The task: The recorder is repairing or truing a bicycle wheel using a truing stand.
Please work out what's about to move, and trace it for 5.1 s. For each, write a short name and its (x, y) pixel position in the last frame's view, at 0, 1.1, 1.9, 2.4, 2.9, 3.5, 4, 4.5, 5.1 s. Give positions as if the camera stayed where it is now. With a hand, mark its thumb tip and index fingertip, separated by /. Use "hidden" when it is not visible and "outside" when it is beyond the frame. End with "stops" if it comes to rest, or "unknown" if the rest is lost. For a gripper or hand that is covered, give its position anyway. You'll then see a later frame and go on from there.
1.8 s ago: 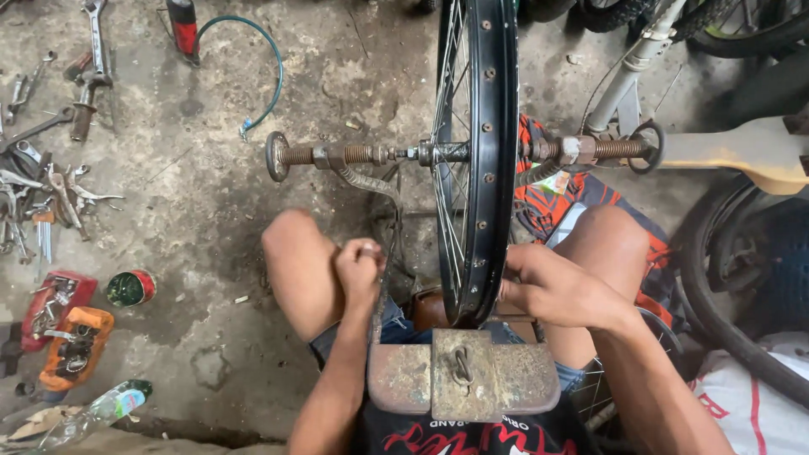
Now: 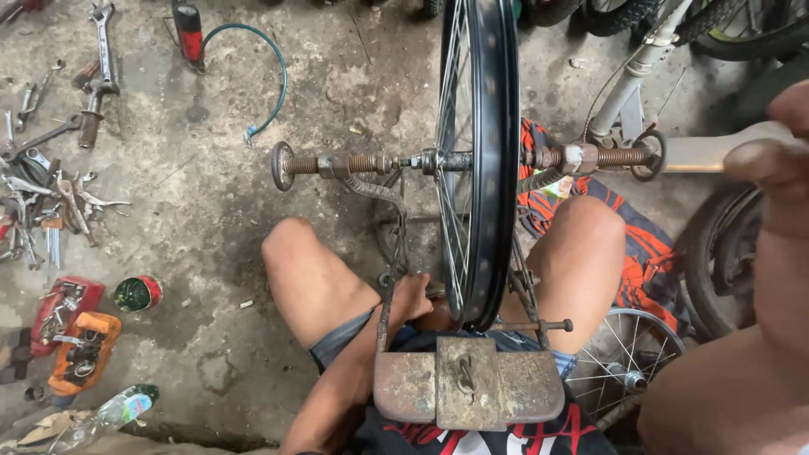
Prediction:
rusty metal truing stand: (463, 278) (463, 278) (469, 274) (471, 230) (466, 227) (472, 216) (466, 227) (470, 229) (462, 246)
left hand: (430, 302)/(427, 282) (371, 273)/(376, 273) (405, 280)/(402, 273) (406, 269)/(400, 268) (414, 290)/(407, 288) (412, 242)/(404, 240) unknown
right hand: outside/(803, 150) (583, 259)/(584, 261) (565, 245)/(567, 235) (552, 229)/(556, 222) (540, 227)/(544, 223) (542, 232)/(548, 223) (537, 237)/(543, 222) (537, 233)/(545, 222) (531, 220)/(535, 216)

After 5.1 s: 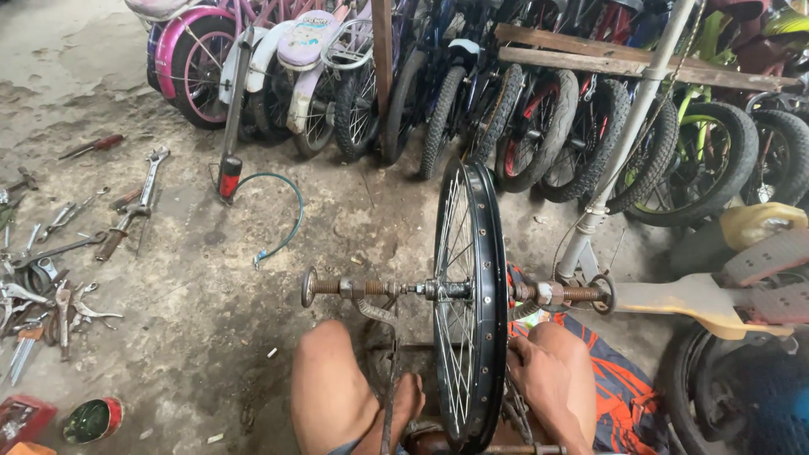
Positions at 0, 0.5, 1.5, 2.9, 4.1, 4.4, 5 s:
black spoked bicycle wheel: (469, 292) (469, 292) (469, 292) (469, 292) (469, 292) (469, 292) (458, 279)
rusty metal truing stand: (453, 373) (460, 392) stops
left hand: (440, 451)/(431, 446) (432, 423)/(424, 420) (436, 410)/(435, 408) (421, 426)/(419, 430) (418, 428)/(416, 434) (416, 429)/(414, 436) (409, 431)/(408, 439)
right hand: (512, 352)/(515, 349) (584, 427)/(569, 426) outside/(556, 454) (550, 407)/(542, 391) (558, 441)/outside (561, 440)/outside (492, 360)/(493, 360)

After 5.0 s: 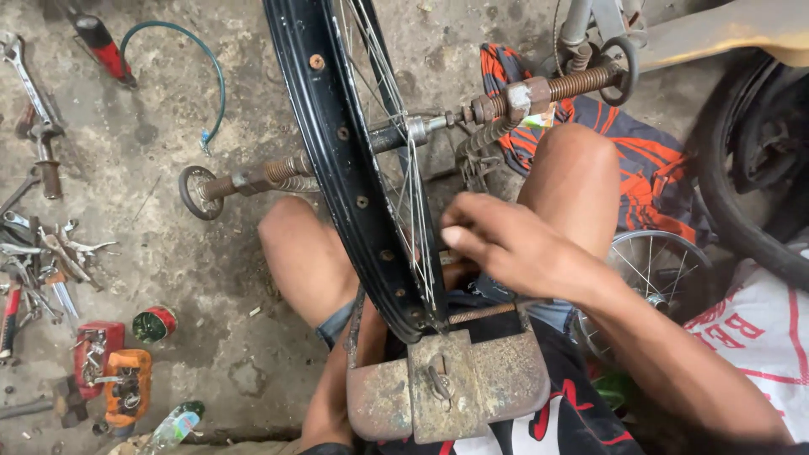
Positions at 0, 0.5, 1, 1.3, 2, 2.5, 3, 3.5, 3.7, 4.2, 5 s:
black spoked bicycle wheel: (367, 139) (361, 133) (361, 145) (375, 133) (379, 123) (376, 132) (398, 143) stops
rusty metal truing stand: (427, 259) (427, 259) (427, 259) (427, 259) (427, 259) (427, 259) (427, 259) (427, 259) (427, 259) (416, 224) (425, 261)
round silver spoke wrench: hidden hidden hidden hidden hidden hidden hidden (364, 324) (299, 318) hidden hidden
left hand: (410, 274)/(412, 280) (414, 276)/(416, 282) (415, 276)/(417, 283) (416, 274)/(419, 282) (416, 278)/(417, 287) (422, 272)/(424, 282) (419, 258)/(423, 269) (359, 306)/(367, 311) (280, 281)/(291, 295) (181, 149)/(226, 178) (185, 157)/(229, 191)
right hand: (446, 234)/(451, 229) (432, 228)/(424, 238) (457, 204)/(444, 186) (465, 185)/(452, 174) (448, 226)/(447, 234) (533, 179)/(511, 162) (602, 125)/(602, 115) (633, 48)/(646, 38) (593, 46)/(609, 37) (587, 32)/(601, 43) (572, 9)/(570, 82)

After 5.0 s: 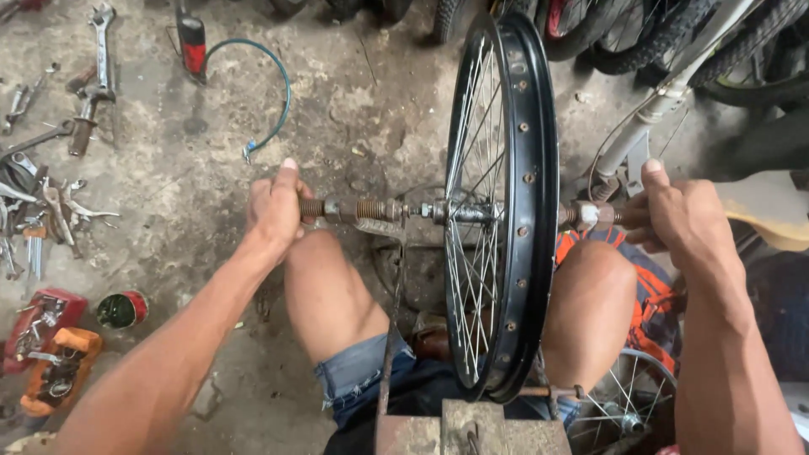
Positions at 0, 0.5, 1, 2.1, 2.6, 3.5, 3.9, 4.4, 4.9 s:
black spoked bicycle wheel: (496, 212) (496, 212) (496, 212) (489, 214) (491, 223) (496, 230) (495, 226) (490, 231) (495, 235)
rusty metal truing stand: (468, 322) (471, 322) (471, 319) (466, 251) (458, 279) (456, 289) (464, 303) (462, 312) (455, 294)
left hand: (288, 162)/(309, 202) (285, 156)/(305, 191) (278, 158)/(305, 187) (304, 171)/(309, 185) (303, 178)/(308, 185) (310, 170)/(313, 178) (310, 171)/(312, 182) (304, 173)/(309, 178) (303, 180)/(309, 181)
right hand: (650, 163)/(629, 214) (654, 176)/(639, 200) (667, 172)/(649, 192) (668, 192)/(645, 206) (673, 203)/(648, 211) (674, 232)/(654, 233) (686, 228)/(667, 225) (688, 235)/(667, 228) (687, 236)/(663, 232)

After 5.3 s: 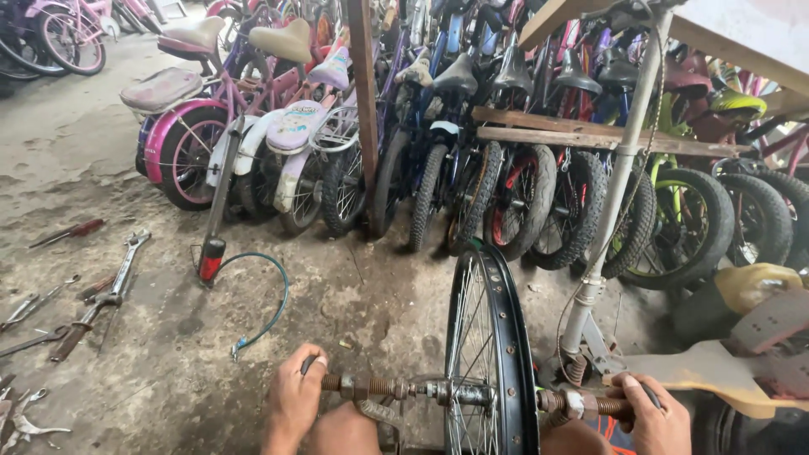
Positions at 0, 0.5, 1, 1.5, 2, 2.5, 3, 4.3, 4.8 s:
black spoked bicycle wheel: (488, 394) (481, 391) (480, 393) (477, 393) (472, 392) (459, 386) (413, 392) stops
rusty metal truing stand: (465, 420) (464, 409) (469, 416) (471, 416) (476, 442) outside stops
left hand: (320, 359)/(322, 359) (316, 362)/(319, 360) (314, 359)/(317, 359) (317, 358)/(320, 358) (311, 367)/(306, 385) outside outside outside outside
right hand: (631, 379)/(616, 381) (628, 379)/(615, 380) (630, 381)/(614, 381) (632, 384)/(616, 385) (627, 380)/(613, 376) outside outside outside outside

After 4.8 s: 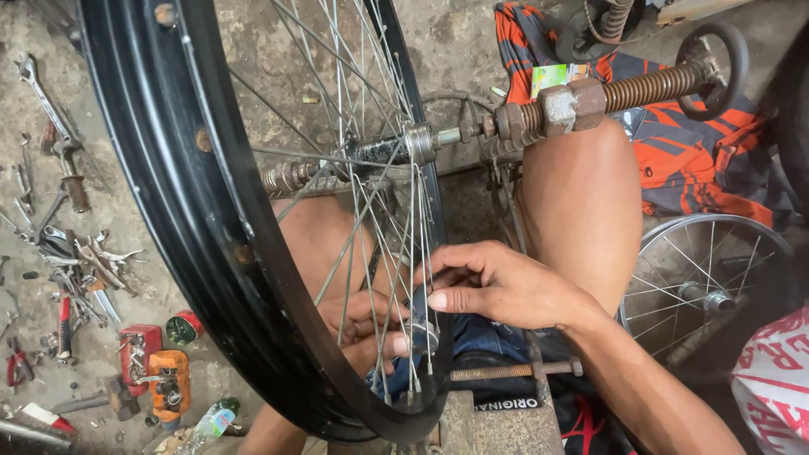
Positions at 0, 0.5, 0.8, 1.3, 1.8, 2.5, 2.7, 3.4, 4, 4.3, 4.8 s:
round silver spoke wrench: (421, 334) (423, 341) (427, 343) (422, 343) (423, 348) (411, 344) (417, 348) (419, 347) (422, 347) stops
left hand: (403, 341)/(406, 318) (413, 354)/(420, 323) (416, 346)/(414, 327) (422, 340)/(404, 329) (434, 339)/(420, 326) (404, 338)/(413, 327) (405, 348)/(415, 334) (412, 357)/(423, 336) (421, 354)/(426, 331) (424, 351)/(436, 324) (430, 350)/(409, 341)
right hand: (431, 305)/(413, 292) (430, 303)/(415, 290) (423, 315)/(415, 297) (419, 312)/(416, 299) (418, 316)/(413, 301) (420, 316)/(415, 304) (421, 316)/(416, 300) (422, 316)/(415, 300) (421, 318)/(411, 302) (423, 314)/(400, 295) (421, 317)/(400, 303)

